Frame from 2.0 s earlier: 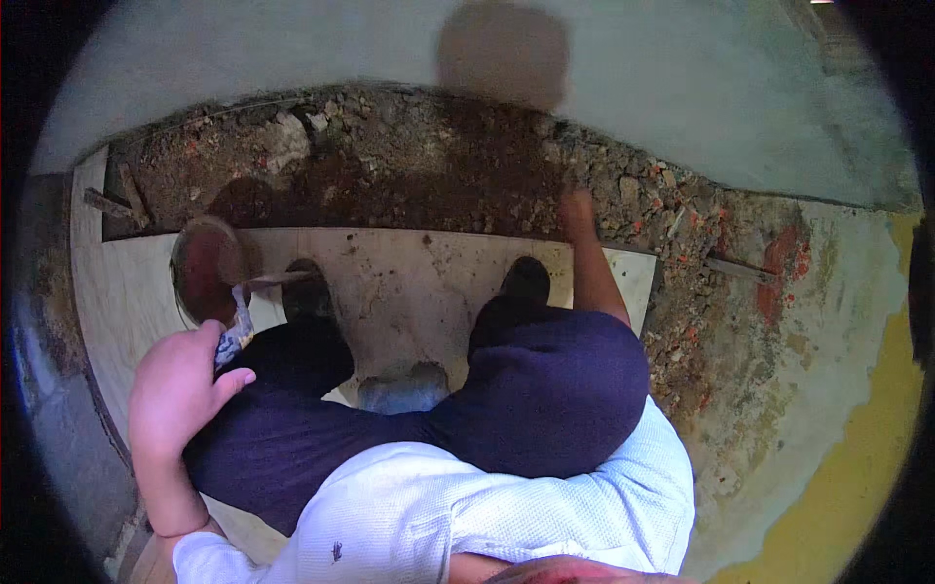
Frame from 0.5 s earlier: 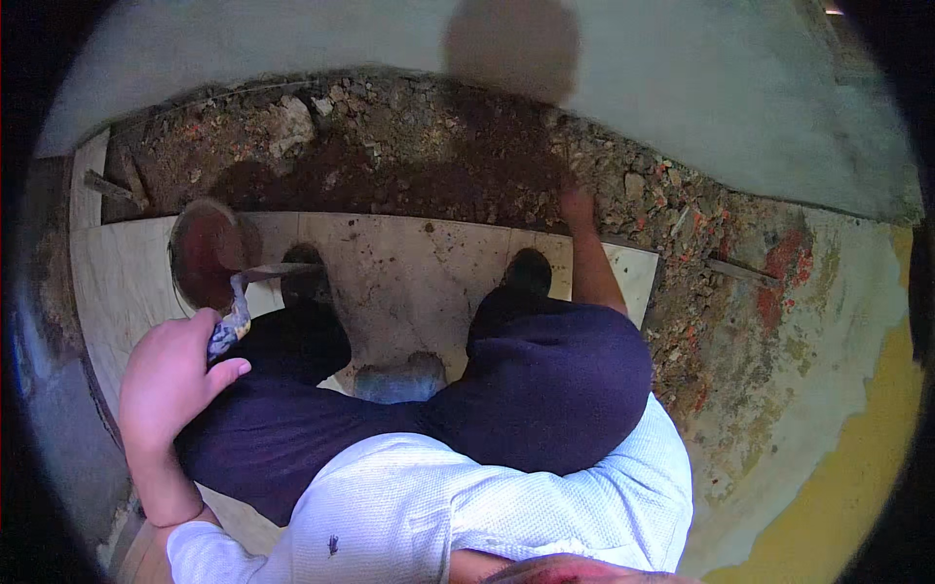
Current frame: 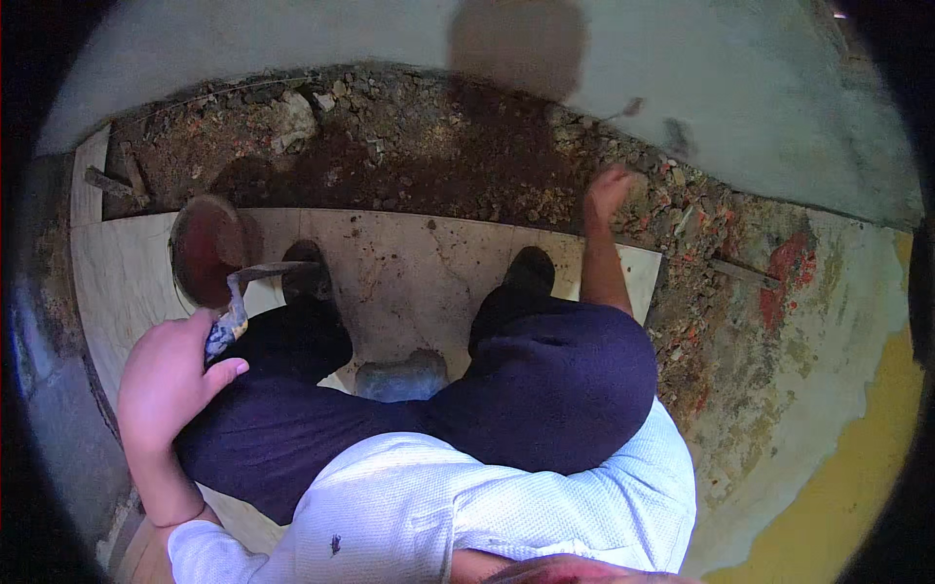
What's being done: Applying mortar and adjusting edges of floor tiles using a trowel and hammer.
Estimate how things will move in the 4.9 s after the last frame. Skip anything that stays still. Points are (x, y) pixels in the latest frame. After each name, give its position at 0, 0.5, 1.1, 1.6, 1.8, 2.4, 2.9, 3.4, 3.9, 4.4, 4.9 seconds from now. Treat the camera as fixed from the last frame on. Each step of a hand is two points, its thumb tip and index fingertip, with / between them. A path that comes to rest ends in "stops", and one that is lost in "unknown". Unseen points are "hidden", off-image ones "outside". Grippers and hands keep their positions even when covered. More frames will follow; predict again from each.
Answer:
trowel with black and yellow handle: (237, 282) (236, 282) (236, 283) (234, 287) (234, 285) (230, 286) (226, 289) (227, 287) (237, 281) (325, 179) (431, 173)
hammer with thin metal shaft: (647, 156) (734, 157) (728, 131) (678, 115) (694, 167) (671, 159) (669, 125) (617, 123) (555, 226) (506, 229) (506, 238)
left hand: (240, 366)/(211, 327) (236, 370)/(207, 335) (236, 371)/(204, 334) (234, 373)/(204, 337) (235, 373)/(203, 335) (233, 370)/(203, 334) (231, 374)/(200, 339) (232, 369)/(201, 339) (236, 348)/(210, 326) (322, 223)/(306, 200) (432, 176)/(433, 186)
right hand: (618, 170)/(623, 179) (686, 157)/(679, 159) (674, 148)/(668, 154) (646, 145)/(641, 148) (638, 155)/(633, 157) (623, 160)/(628, 162) (626, 149)/(629, 152) (605, 155)/(610, 162) (551, 245)/(555, 247) (508, 246)/(510, 250) (493, 250)/(494, 254)

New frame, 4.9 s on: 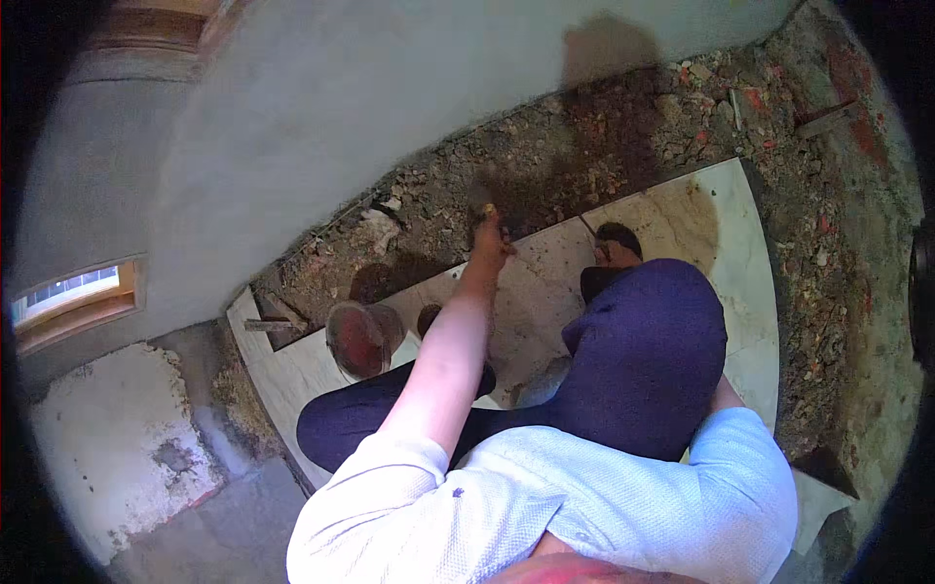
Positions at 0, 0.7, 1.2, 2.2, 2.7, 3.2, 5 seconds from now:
trowel with black and yellow handle: (486, 210) (423, 226) (338, 265) (438, 284) (430, 272) (433, 271) (430, 285)
hammer with thin metal shaft: (587, 226) (613, 217) hidden (412, 89) (498, 121) (508, 136) (510, 151)
left hand: (488, 212)/(496, 219) (411, 251)/(402, 254) (336, 284)/(346, 275) (454, 304)/(445, 293) (451, 296)/(441, 288) stops
right hand: (582, 243)/(587, 246) (616, 232)/(619, 235) (756, 25)/(746, 28) (437, 127)/(451, 140) (508, 145)/(524, 152) (518, 154)/(534, 156) (538, 137)/(554, 130)

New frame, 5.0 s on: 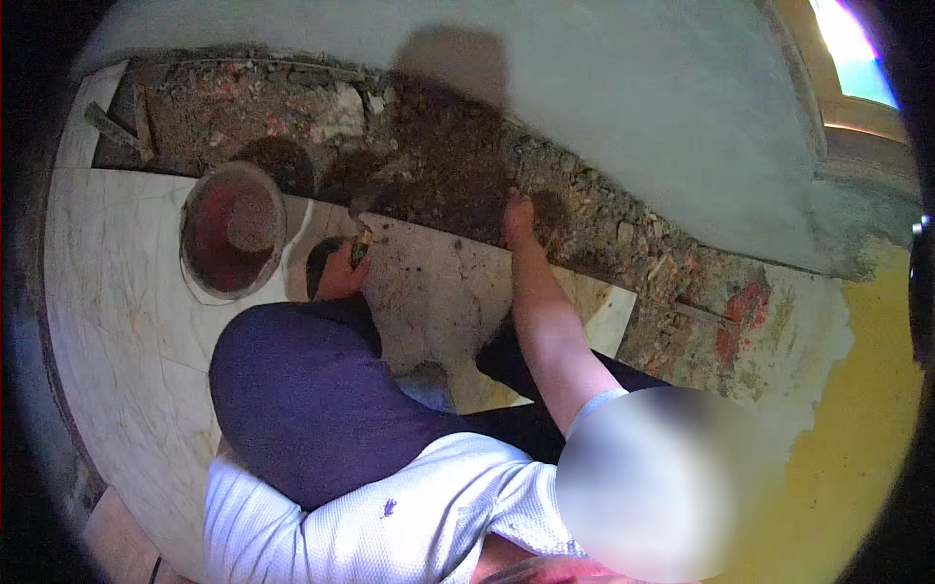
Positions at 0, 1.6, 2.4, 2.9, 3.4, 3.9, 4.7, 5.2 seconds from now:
trowel with black and yellow handle: (359, 220) (376, 211) (381, 211) (363, 217) (369, 215) (360, 218) (355, 221) (370, 212)
hammer with thin metal shaft: (514, 169) (525, 182) (669, 216) (741, 188) (528, 180) (802, 271) (772, 260) (590, 184)
left hand: (381, 251)/(367, 230) (393, 247)/(380, 226) (380, 257)/(368, 237) (374, 257)/(359, 237) (380, 254)/(365, 234) (371, 259)/(360, 240) (363, 265)/(351, 246) (374, 260)/(359, 238)
right hand: (549, 185)/(559, 189) (560, 198)/(563, 198) (613, 203)/(614, 198) (707, 198)/(693, 202) (531, 199)/(537, 203) (775, 232)/(758, 229) (734, 215)/(719, 212) (562, 203)/(560, 213)

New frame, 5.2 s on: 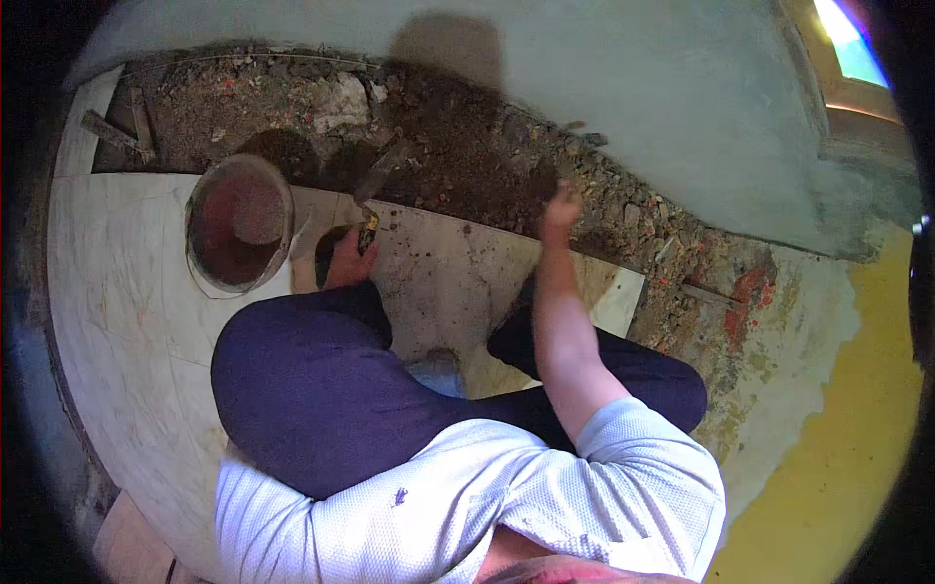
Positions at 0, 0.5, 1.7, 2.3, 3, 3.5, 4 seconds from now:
trowel with black and yellow handle: (362, 203) (341, 219) (348, 212) (345, 214) (343, 216) (349, 206) (349, 211)
hammer with thin metal shaft: (581, 162) (695, 216) (615, 146) (505, 169) (694, 200) (698, 154) (504, 165)
right hand: (555, 182)/(553, 192) (663, 182)/(653, 178) (587, 167)/(586, 175) (533, 181)/(536, 184) (658, 172)/(641, 159) (660, 163)/(657, 170) (496, 186)/(507, 189)

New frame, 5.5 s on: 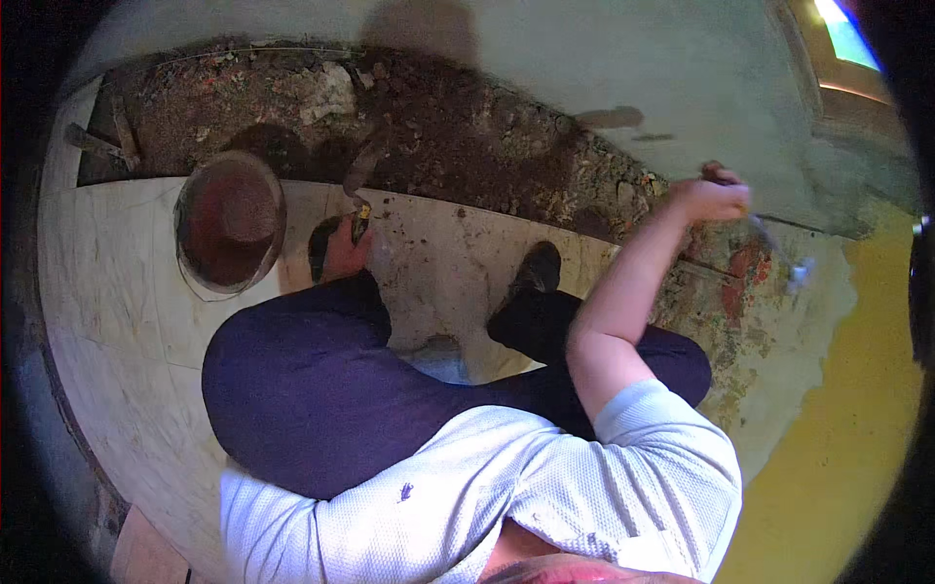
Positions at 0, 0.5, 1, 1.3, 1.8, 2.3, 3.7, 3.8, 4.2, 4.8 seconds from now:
trowel with black and yellow handle: (354, 191) (345, 197) (376, 174) (357, 189) (352, 191) (359, 191) (366, 180) (365, 179) (360, 196) (346, 159)
hammer with thin metal shaft: (765, 237) (607, 134) (654, 179) (569, 167) (781, 248) (595, 146) (706, 164) (703, 154) (656, 232) (570, 225)
left hand: (370, 234)/(355, 217) (381, 222)/(367, 202) (387, 217)/(372, 198) (376, 226)/(361, 209) (367, 233)/(352, 214) (375, 228)/(360, 208) (377, 221)/(363, 201) (370, 221)/(357, 200) (358, 224)/(345, 208) (336, 197)/(320, 160)
right hand: (730, 183)/(719, 176) (614, 168)/(614, 170) (604, 161)/(620, 167) (562, 177)/(562, 182) (739, 190)/(740, 193) (582, 175)/(585, 178) (688, 190)/(689, 191) (693, 182)/(693, 183) (655, 250)/(657, 245) (564, 237)/(558, 239)

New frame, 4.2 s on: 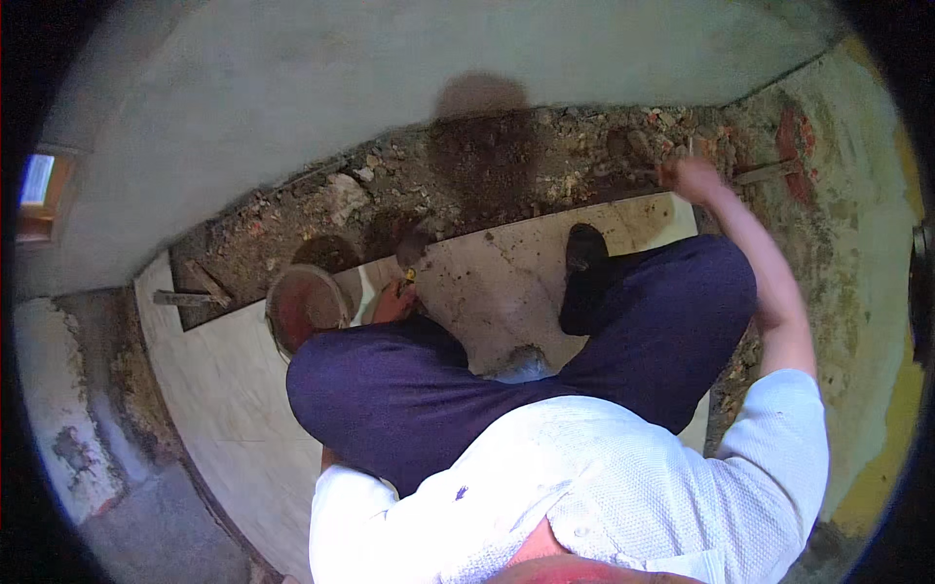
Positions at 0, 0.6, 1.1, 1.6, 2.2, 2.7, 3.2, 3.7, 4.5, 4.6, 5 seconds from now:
trowel with black and yellow handle: (409, 266) (360, 245) (415, 206) (404, 183) (439, 217) (289, 175) (403, 248) (410, 259) (407, 250) (402, 268) (405, 253)
hammer with thin metal shaft: (660, 165) (601, 205) (594, 220) (587, 213) (590, 207) (668, 48) hidden (491, 161) (489, 125) (472, 124) (481, 149)
left hand: (415, 287)/(404, 280) (360, 271)/(345, 253) (429, 224)/(414, 217) (410, 197)/(403, 181) (437, 237)/(426, 227) (292, 218)/(274, 202) (411, 267)/(398, 259) (426, 282)/(413, 272) stops
right hand: (668, 182)/(670, 177) (599, 218)/(600, 223) (596, 232)/(596, 235) (588, 228)/(589, 229) (588, 221)/(592, 219) (640, 87)/(636, 79) outside (497, 172)/(510, 167) (495, 159)/(500, 167) (491, 150)/(494, 164) (487, 164)/(496, 177)

